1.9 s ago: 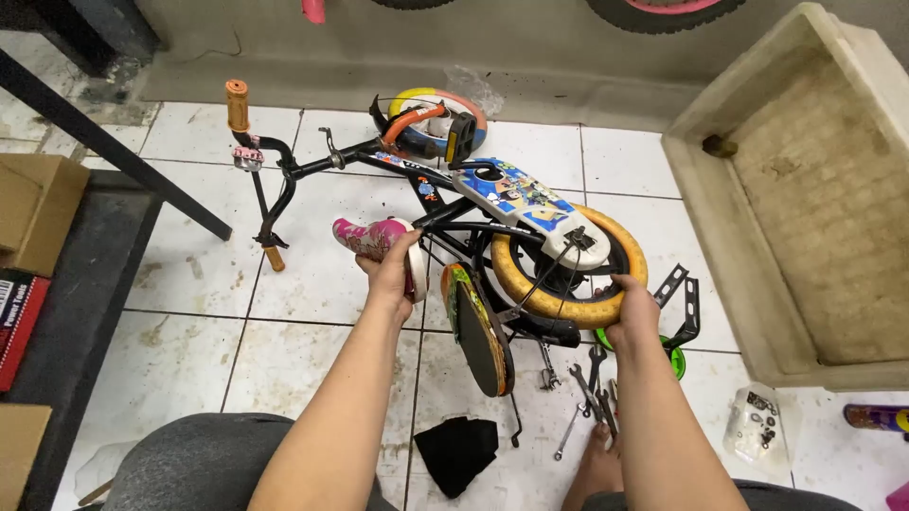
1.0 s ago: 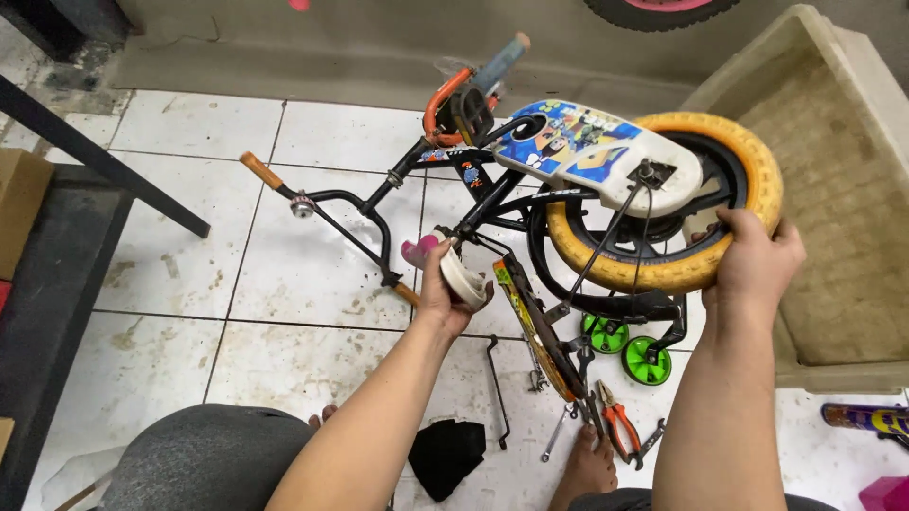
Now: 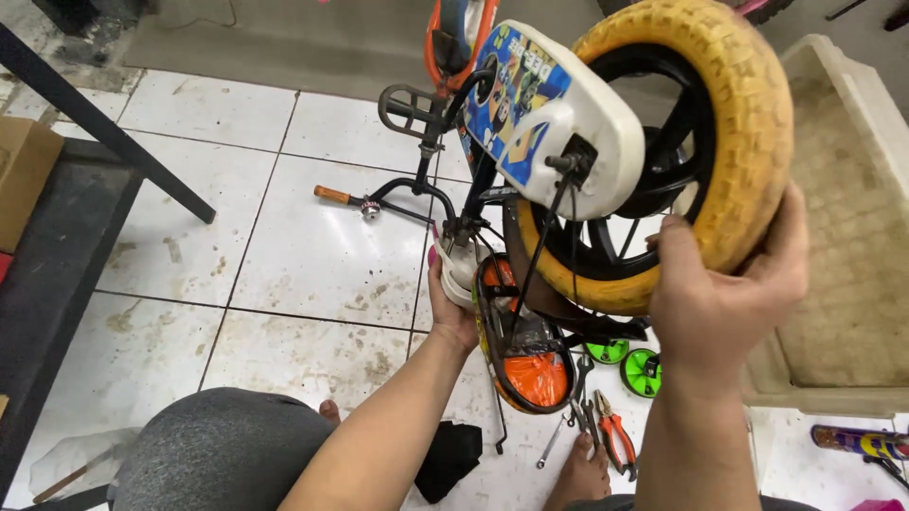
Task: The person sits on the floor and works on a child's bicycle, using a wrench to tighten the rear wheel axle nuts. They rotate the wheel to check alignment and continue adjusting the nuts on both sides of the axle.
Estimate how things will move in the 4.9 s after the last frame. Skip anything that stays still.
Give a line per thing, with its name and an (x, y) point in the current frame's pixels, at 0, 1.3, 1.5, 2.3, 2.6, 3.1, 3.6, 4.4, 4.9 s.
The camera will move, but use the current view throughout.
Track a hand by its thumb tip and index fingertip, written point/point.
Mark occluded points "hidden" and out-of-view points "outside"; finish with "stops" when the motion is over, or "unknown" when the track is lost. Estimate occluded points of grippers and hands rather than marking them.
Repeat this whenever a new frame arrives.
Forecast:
child's bicycle with yellow rear tire: (511, 170) (420, 189) (408, 204) (394, 203) (407, 199) (393, 204) (392, 205) (395, 190) (384, 222)
left hand: (435, 257)/(471, 247) (431, 298)/(433, 278) (426, 296)/(428, 278) (376, 289)/(385, 280) (371, 261)/(386, 258) (306, 223)/(362, 219) (398, 276)/(332, 207) (396, 287)/(331, 221) (378, 335)/(318, 256)
right hand: (682, 225)/(751, 167) (457, 387)/(482, 356) (454, 396)/(469, 363) (391, 411)/(428, 365) (388, 412)/(426, 367) (371, 415)/(414, 366) (375, 416)/(412, 361) (458, 256)/(464, 249) (474, 211)/(468, 217)

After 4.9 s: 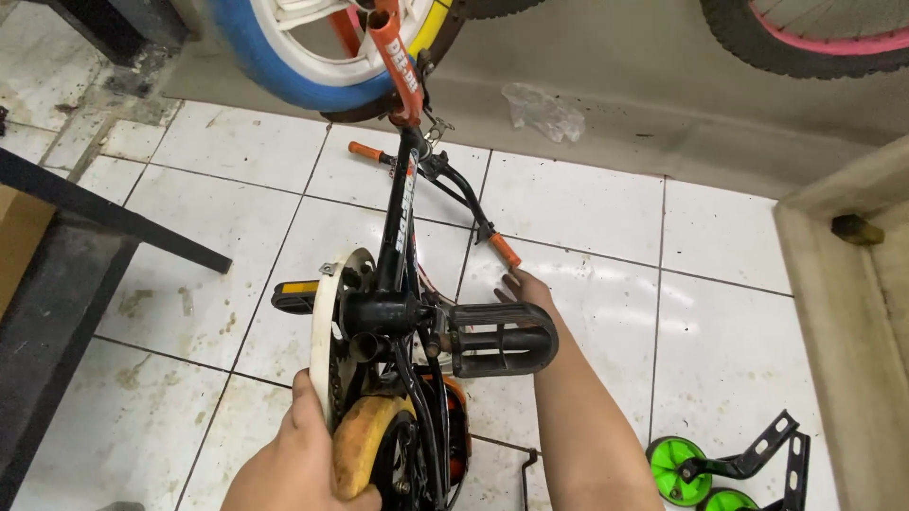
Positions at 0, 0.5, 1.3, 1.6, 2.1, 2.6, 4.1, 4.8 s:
child's bicycle with yellow rear tire: (386, 319) (400, 339) (399, 338) (357, 311) (310, 332) (297, 358) (375, 397) (363, 397)
long offset ring wrench: (525, 485) (525, 485) (525, 485) (525, 485) (516, 442) (464, 469) outside outside
left hand: (366, 496)/(298, 374) (328, 466)/(321, 403) outside/(313, 382) (346, 475)/(265, 343) (348, 453)/(241, 335) (345, 470)/(239, 339) outside/(325, 418) outside
right hand: (516, 267)/(509, 269) (567, 220)/(558, 216) (533, 268)/(534, 255) (495, 346)/(520, 331) (513, 430)/(515, 423) (453, 451)/(463, 431) outside (486, 492)/(475, 492)

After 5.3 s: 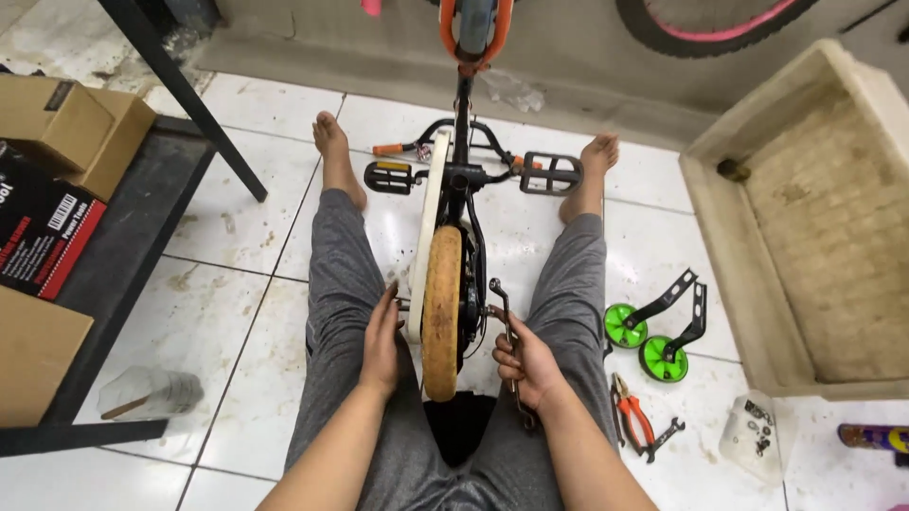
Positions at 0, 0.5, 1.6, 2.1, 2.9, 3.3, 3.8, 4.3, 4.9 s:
long offset ring wrench: (513, 352) (531, 333) (488, 336) (488, 329) (487, 321) (476, 324) (466, 312) (495, 324) (517, 304)
right hand: (510, 314)/(492, 309) (506, 340)/(485, 333) (494, 351)/(485, 353) (499, 345)/(494, 346) (513, 320)/(512, 328) (510, 326)/(510, 335) (508, 321)/(510, 332) (508, 330)/(502, 331) (481, 300)/(484, 308)

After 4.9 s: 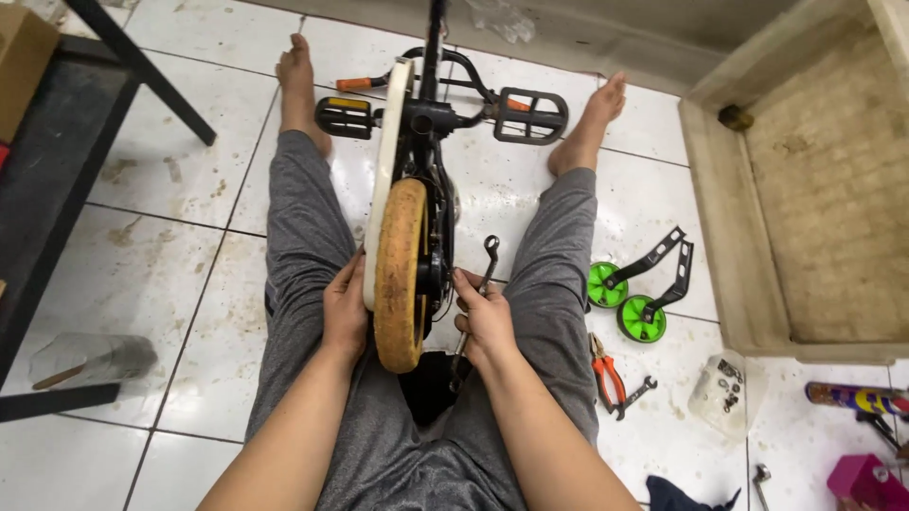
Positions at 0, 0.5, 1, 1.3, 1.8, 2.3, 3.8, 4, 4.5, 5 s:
long offset ring wrench: (474, 309) (609, 267) hidden hidden hidden hidden hidden hidden hidden hidden
dark open-end wrench: hidden hidden (577, 315) (577, 322) (582, 325) (544, 306) (460, 315) (460, 316) (455, 309) (453, 307)
right hand: (454, 269)/(457, 277) (609, 229)/(601, 231) (566, 322)/(572, 325) (573, 328)/(587, 330) (574, 333)/(585, 338) (529, 300)/(527, 294) (452, 326)/(455, 298) (452, 326)/(457, 297) (449, 323)/(452, 293) (448, 321)/(450, 292)

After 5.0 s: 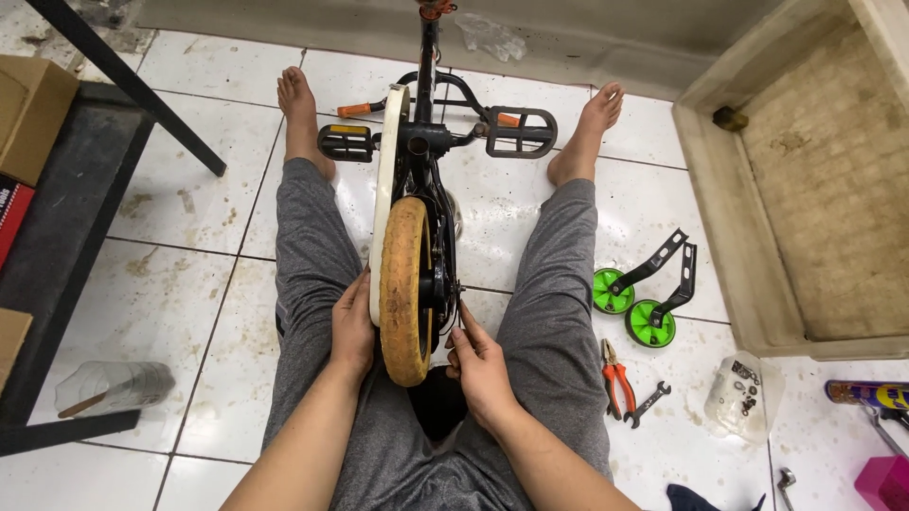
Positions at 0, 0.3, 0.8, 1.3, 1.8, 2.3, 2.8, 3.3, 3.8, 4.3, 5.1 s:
left hand: (366, 283)/(373, 269) (363, 283)/(376, 263) (376, 288)/(374, 264) (430, 284)/(382, 219) (430, 295)/(395, 222) (428, 300)/(400, 227) (430, 303)/(397, 225) (428, 308)/(396, 225) (429, 309)/(396, 228) (431, 294)/(399, 218) (424, 304)/(393, 224)
right hand: (455, 332)/(455, 303) (459, 329)/(455, 304) (457, 323)/(470, 309) (460, 335)/(466, 306) (474, 340)/(483, 307) (475, 339)/(480, 310) (480, 312)/(475, 334) (475, 313)/(482, 331) (474, 313)/(477, 333) (468, 310)/(468, 353) (470, 321)/(458, 353)

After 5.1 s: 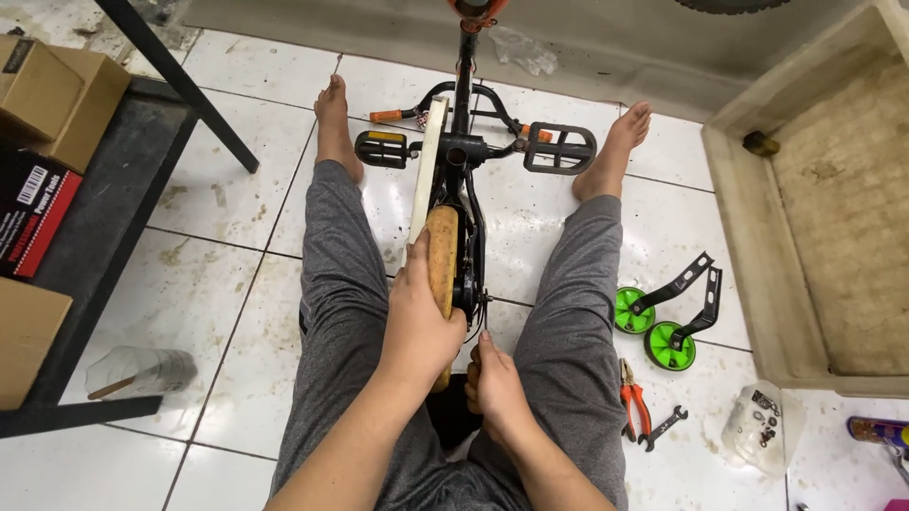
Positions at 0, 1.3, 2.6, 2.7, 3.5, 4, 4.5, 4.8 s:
child's bicycle with yellow rear tire: (459, 165) (464, 152) stops
dark open-end wrench: (483, 328) (485, 311) (489, 298) (488, 295) (489, 286) (488, 299) stops
left hand: (447, 314)/(421, 233) (456, 282)/(428, 209) stops
right hand: (489, 333)/(476, 365) (497, 306)/(474, 347) (495, 293)/(479, 301) (493, 291)/(477, 296) (499, 284)/(487, 279) (489, 304)/(477, 307) (497, 309)/(477, 338) (492, 315)/(490, 310)

